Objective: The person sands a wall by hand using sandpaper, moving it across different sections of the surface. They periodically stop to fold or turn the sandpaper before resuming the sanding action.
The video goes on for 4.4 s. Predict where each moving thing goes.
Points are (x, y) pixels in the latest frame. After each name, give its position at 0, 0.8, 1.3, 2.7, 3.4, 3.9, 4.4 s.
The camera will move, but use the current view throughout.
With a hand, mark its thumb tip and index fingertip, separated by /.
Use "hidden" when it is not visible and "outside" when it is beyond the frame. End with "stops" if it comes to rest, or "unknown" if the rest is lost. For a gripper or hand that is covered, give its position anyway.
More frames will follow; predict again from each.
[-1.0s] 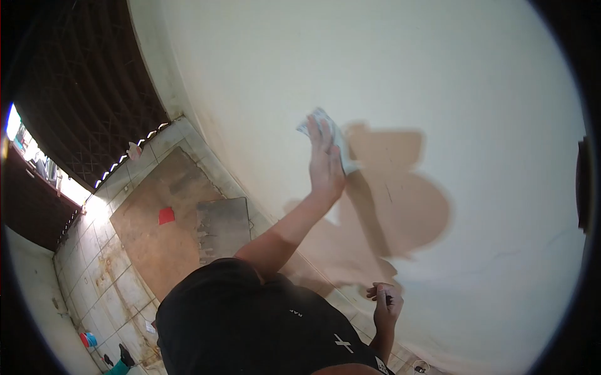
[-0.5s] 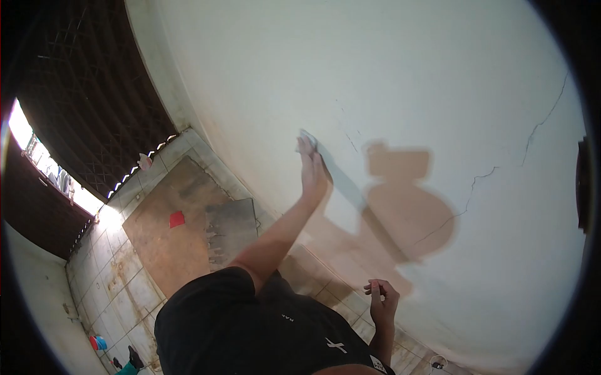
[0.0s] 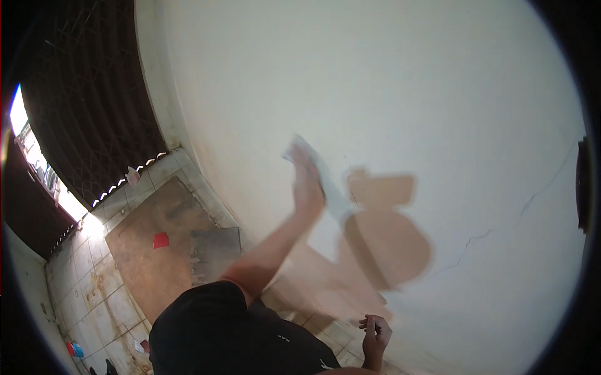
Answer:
folded sandpaper sheet: (299, 152) (341, 287) (351, 321) (486, 261) (253, 188) (226, 179) (265, 133)
left hand: (312, 166)/(299, 148) (338, 281)/(347, 282) (345, 325)/(354, 314) (302, 272)/(307, 278) (236, 227)/(245, 218) (224, 180)/(229, 177) (268, 150)/(263, 129)
right hand: (371, 318)/(366, 318) (342, 294)/(357, 276) (351, 335)/(343, 306) (463, 267)/(484, 248) (259, 207)/(254, 193) (267, 209)/(272, 204) (293, 235)/(294, 233)

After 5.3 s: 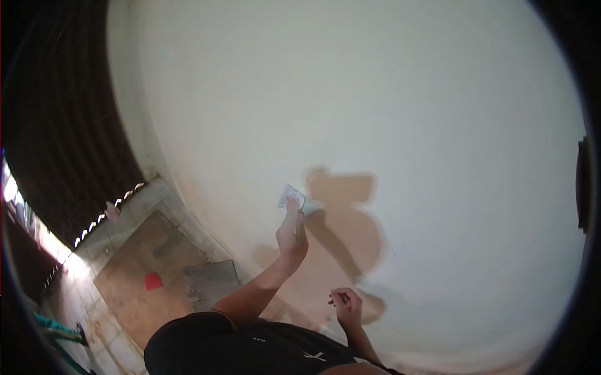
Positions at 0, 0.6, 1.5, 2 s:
folded sandpaper sheet: (292, 199) (446, 324) (461, 328) (471, 316)
left hand: (300, 216)/(294, 200) (439, 333)/(441, 328) (434, 328)/(426, 329) (411, 336)/(406, 334)
right hand: (333, 295)/(333, 294) (430, 343)/(428, 327) (457, 332)/(470, 325) (460, 329)/(474, 317)

